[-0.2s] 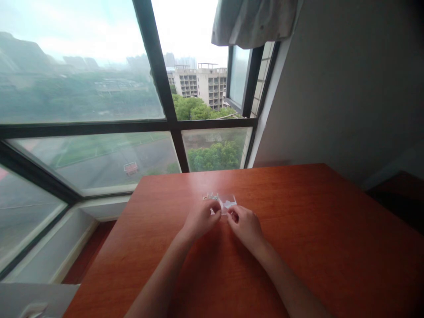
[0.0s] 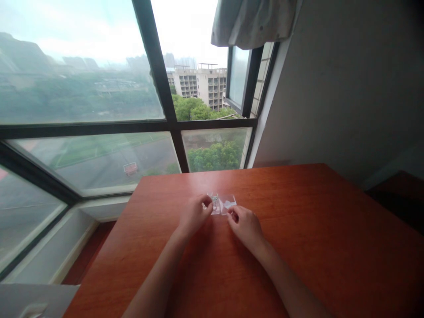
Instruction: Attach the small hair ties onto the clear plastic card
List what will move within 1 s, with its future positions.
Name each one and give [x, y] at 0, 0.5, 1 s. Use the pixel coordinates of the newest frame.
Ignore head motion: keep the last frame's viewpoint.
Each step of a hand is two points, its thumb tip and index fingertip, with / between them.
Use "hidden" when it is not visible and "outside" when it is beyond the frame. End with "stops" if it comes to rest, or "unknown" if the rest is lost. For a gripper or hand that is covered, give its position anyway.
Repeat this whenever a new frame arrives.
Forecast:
left hand: [211, 206]/[212, 208] [211, 206]/[213, 208] [209, 214]/[206, 194]
right hand: [230, 215]/[229, 217] [231, 215]/[229, 217] [235, 209]/[237, 199]

